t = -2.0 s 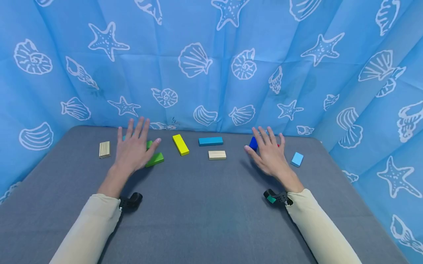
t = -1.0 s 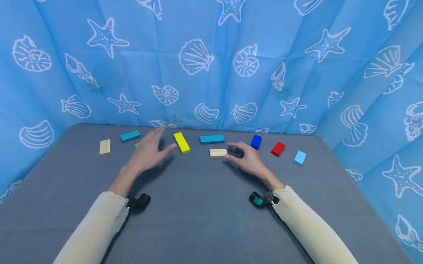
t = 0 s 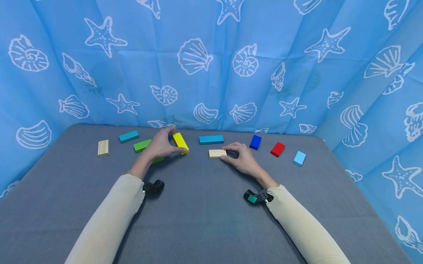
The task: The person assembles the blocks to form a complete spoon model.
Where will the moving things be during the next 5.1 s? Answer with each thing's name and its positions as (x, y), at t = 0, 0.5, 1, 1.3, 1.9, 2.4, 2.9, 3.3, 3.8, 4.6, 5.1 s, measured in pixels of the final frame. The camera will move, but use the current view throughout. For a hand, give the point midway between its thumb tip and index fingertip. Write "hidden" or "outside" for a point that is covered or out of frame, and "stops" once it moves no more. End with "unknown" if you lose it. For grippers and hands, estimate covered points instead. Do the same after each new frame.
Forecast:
long yellow block: (180, 142) (181, 142) (195, 152) (208, 172) (212, 183) stops
natural wood block: (217, 153) (217, 153) (217, 153) (217, 153) (217, 153) (217, 153) (217, 153) (216, 156) (211, 164) stops
left hand: (184, 139) (185, 141) (199, 151) (212, 169) (217, 180) stops
right hand: (226, 153) (226, 154) (226, 154) (226, 153) (226, 154) (226, 154) (226, 153) (225, 156) (221, 164) stops

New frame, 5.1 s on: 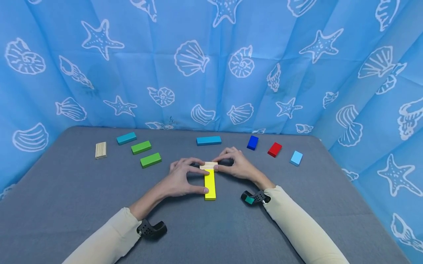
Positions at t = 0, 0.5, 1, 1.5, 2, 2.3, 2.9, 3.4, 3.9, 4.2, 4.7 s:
light blue block: (296, 158) (296, 158) (296, 158) (296, 158) (297, 157) (296, 157) (285, 151) (255, 163) (231, 182) (222, 193) (214, 205)
right hand: (218, 165) (225, 157) (261, 152) (302, 154) (301, 158) (301, 158) (290, 152) (260, 163) (236, 182) (227, 193) (219, 203)

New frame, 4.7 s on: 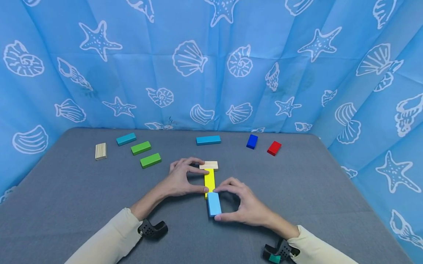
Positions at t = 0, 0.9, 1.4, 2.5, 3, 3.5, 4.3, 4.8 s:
right hand: (219, 203) (216, 209) (215, 210) (215, 210) (215, 210) (215, 210) (220, 199) (244, 169)

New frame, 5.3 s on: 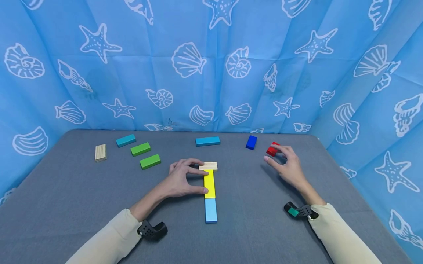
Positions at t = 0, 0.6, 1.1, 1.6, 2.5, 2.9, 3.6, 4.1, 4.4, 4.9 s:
red block: (272, 150) (273, 149) (273, 149) (274, 153) (273, 157) (274, 158) (272, 158) (256, 162) (239, 175) (219, 207)
right hand: (272, 153) (276, 154) (275, 156) (276, 158) (277, 156) (278, 157) (277, 157) (260, 162) (242, 175) (220, 205)

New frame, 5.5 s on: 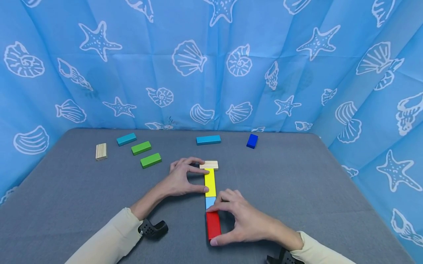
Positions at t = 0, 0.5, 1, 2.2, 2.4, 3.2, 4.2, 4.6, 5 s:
red block: (213, 226) (214, 232) (214, 233) stops
right hand: (212, 224) (214, 231) (213, 232) (214, 233) (215, 223) (229, 190) (231, 149) (225, 139) (221, 137)

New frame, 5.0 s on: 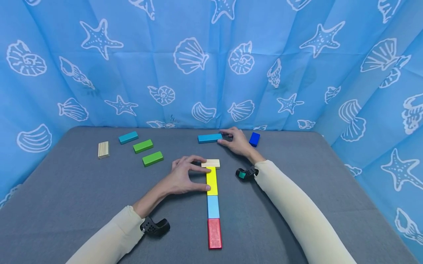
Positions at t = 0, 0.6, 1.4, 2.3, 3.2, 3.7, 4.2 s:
long teal block: (210, 138) (210, 142) (210, 155) hidden (210, 156) stops
right hand: (223, 136) (222, 142) (223, 154) unknown

